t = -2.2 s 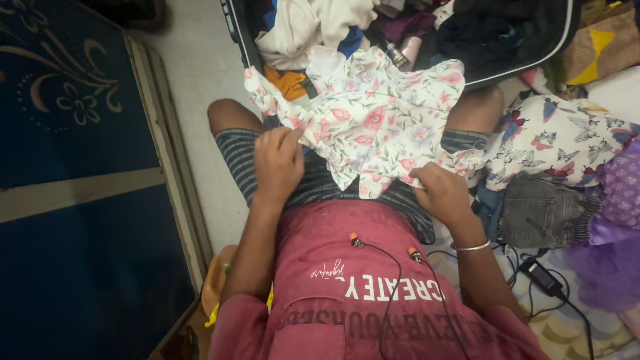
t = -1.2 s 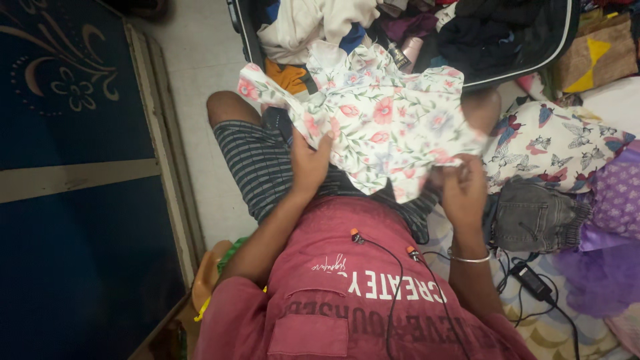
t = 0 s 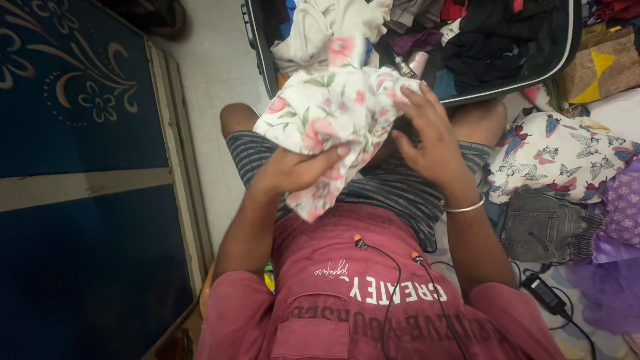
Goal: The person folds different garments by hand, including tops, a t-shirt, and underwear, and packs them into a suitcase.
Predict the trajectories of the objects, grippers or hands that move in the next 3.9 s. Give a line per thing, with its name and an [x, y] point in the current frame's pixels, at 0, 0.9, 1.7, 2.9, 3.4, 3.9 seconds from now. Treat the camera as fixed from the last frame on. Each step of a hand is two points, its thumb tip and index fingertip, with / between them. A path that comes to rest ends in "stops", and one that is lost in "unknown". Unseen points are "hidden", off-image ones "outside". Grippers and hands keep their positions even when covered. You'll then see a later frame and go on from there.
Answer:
white floral top: [330, 120] [401, 78] [405, 104] [380, 100] [384, 107] [386, 104]
left hand: [342, 152]/[348, 135] [356, 26]/outside [350, 114]/[353, 100] [331, 97]/[333, 81] [330, 97]/[331, 80] [336, 105]/[337, 87]
right hand: [399, 133]/[401, 98] [502, 137]/[514, 131] [472, 113]/[481, 111] [443, 116]/[468, 114] [446, 124]/[464, 115] [395, 186]/[424, 146]

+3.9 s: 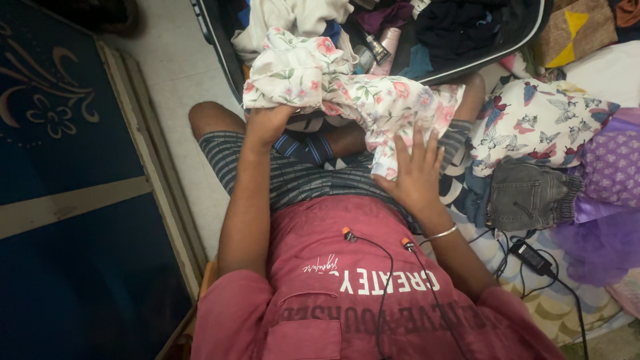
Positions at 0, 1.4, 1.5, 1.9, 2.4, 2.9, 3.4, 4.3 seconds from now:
white floral top: [355, 95] [422, 127] [423, 128] [425, 133] [431, 136] [418, 128] [390, 108] [397, 101]
left hand: [302, 103]/[301, 83] [426, 90]/[426, 55] [419, 92]/[414, 64] [415, 121]/[438, 81] [413, 150]/[421, 127] [374, 92]/[353, 90] [370, 92]/[368, 81] [366, 89]/[354, 73]
right hand: [374, 178]/[399, 134] [464, 190]/[461, 179] [466, 190]/[464, 178] [466, 185]/[465, 173] [466, 186]/[467, 174] [466, 188]/[469, 175] [417, 117]/[410, 99] [419, 140]/[430, 139]

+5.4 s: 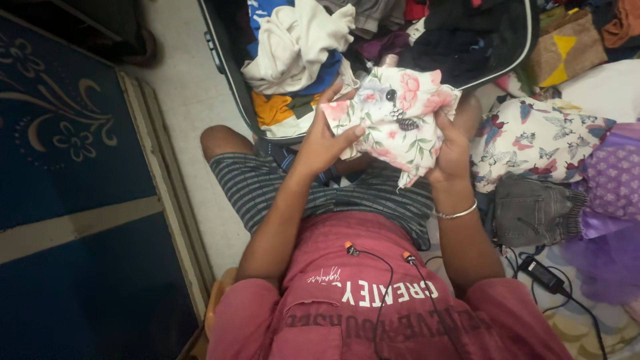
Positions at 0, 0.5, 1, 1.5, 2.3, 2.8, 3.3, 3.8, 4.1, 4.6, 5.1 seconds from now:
white floral top: [395, 120] [407, 125] [386, 153] [406, 187] [615, 140] outside [562, 146] stops
pale pink underwear: [347, 75] [347, 75] [347, 75] [347, 75] [347, 75] [347, 75] [347, 75] [347, 75] [347, 75] [348, 86] [368, 75]
left hand: [361, 129]/[340, 86] [358, 144]/[336, 109] [355, 156]/[364, 131] [406, 175]/[417, 164] [383, 129]/[374, 108] [380, 136]/[372, 113] [384, 132]/[375, 111] [382, 133]/[371, 115] [382, 130]/[369, 116] [375, 130]/[363, 119] [376, 132]/[363, 118]
right hand: [442, 108]/[436, 87] [460, 124]/[440, 101] [465, 164]/[454, 131] [425, 196]/[422, 153] [625, 152]/outside outside [616, 180]/outside [537, 140]/[578, 129] [527, 127]/[575, 117] [365, 86]/[367, 74] [394, 63]/[392, 59]

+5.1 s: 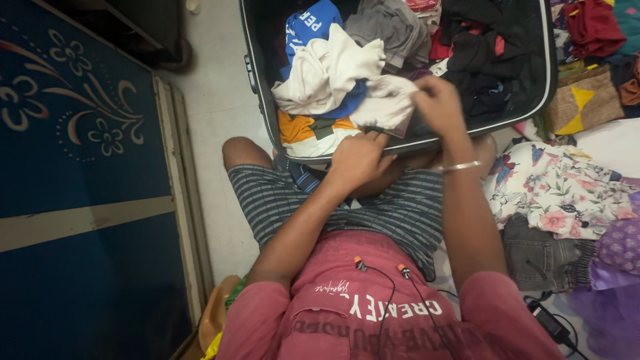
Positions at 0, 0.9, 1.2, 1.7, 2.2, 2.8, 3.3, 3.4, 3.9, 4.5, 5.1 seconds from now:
pale pink underwear: [386, 104] [387, 134] [389, 136] [395, 138] [394, 150] [406, 163] [426, 174] [428, 178] [407, 176] [421, 155] [406, 178]
left hand: [392, 158]/[380, 144] [396, 149]/[391, 158] [396, 166]/[389, 164] [392, 156]/[393, 146] [360, 141]/[373, 131] [367, 143]/[381, 136] [393, 186]/[404, 174] [392, 187]/[404, 179] [376, 208]/[370, 187] [402, 180]/[395, 163] [382, 178]/[379, 166]
right hand: [414, 95]/[412, 91] [398, 159]/[405, 147] [401, 158]/[405, 151] [398, 165]/[404, 164] [446, 143]/[438, 143] [443, 157]/[438, 151] [495, 143]/[474, 125] [495, 144]/[476, 125] [429, 222]/[443, 197] [436, 176]/[447, 176] [433, 189]/[446, 185]

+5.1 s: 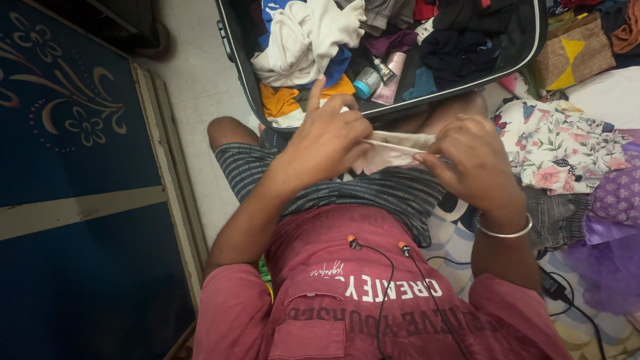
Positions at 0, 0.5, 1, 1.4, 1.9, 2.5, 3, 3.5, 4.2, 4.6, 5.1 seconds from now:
pale pink underwear: [392, 150] [402, 135] [407, 134] [390, 139] [409, 125] [402, 136] [409, 133] [402, 104] [401, 126] [410, 138] [409, 148]
left hand: [366, 151]/[362, 138] [356, 153]/[344, 144] [373, 177]/[368, 165] [367, 126]/[360, 121] [358, 128]/[350, 118] [371, 128]/[360, 123] [375, 107]/[377, 98] [407, 130]/[398, 95] [379, 96]/[368, 64] [408, 159]/[417, 109] [407, 150]/[414, 118]
right hand: [419, 159]/[433, 155] [431, 144]/[449, 126] [417, 159]/[437, 141] [416, 153]/[417, 140] [451, 128]/[464, 131] [446, 134]/[454, 130] [445, 119]/[460, 120] [423, 121]/[426, 97] [409, 147]/[406, 127] [415, 156]/[410, 140] [418, 153]/[421, 135]

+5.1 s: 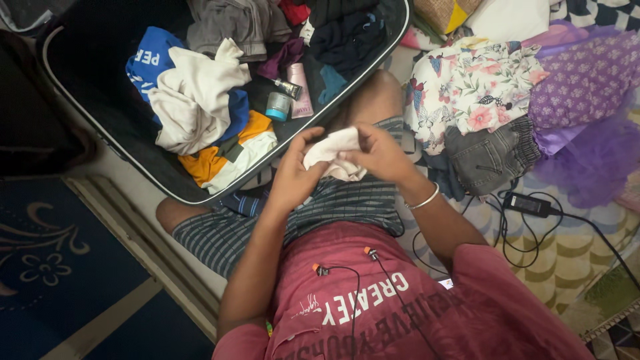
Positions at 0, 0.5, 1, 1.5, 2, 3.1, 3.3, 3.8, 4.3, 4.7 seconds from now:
pale pink underwear: [335, 154] [492, 27] outside outside stops
navy garment with red and blue panels: [348, 42] [348, 42] [348, 42] [348, 42] [343, 37] [356, 12] [311, 65] [325, 126] [338, 103] [365, 86]
left hand: [329, 162]/[321, 130] [286, 135]/[271, 119] [288, 133]/[275, 124] [285, 129]/[270, 122] [286, 124]/[269, 119] [283, 124]/[268, 115] [266, 117]/[253, 101] [291, 162]/[286, 140] [304, 182]/[310, 168] [321, 177]/[311, 162]
right hand: [342, 157]/[338, 140] [503, 31]/[517, 11] outside outside [330, 9]/outside [346, 2]/outside [357, 24]/[348, 30] [361, 88]/[345, 102] [371, 97]/[343, 78] [415, 87]/[393, 43]

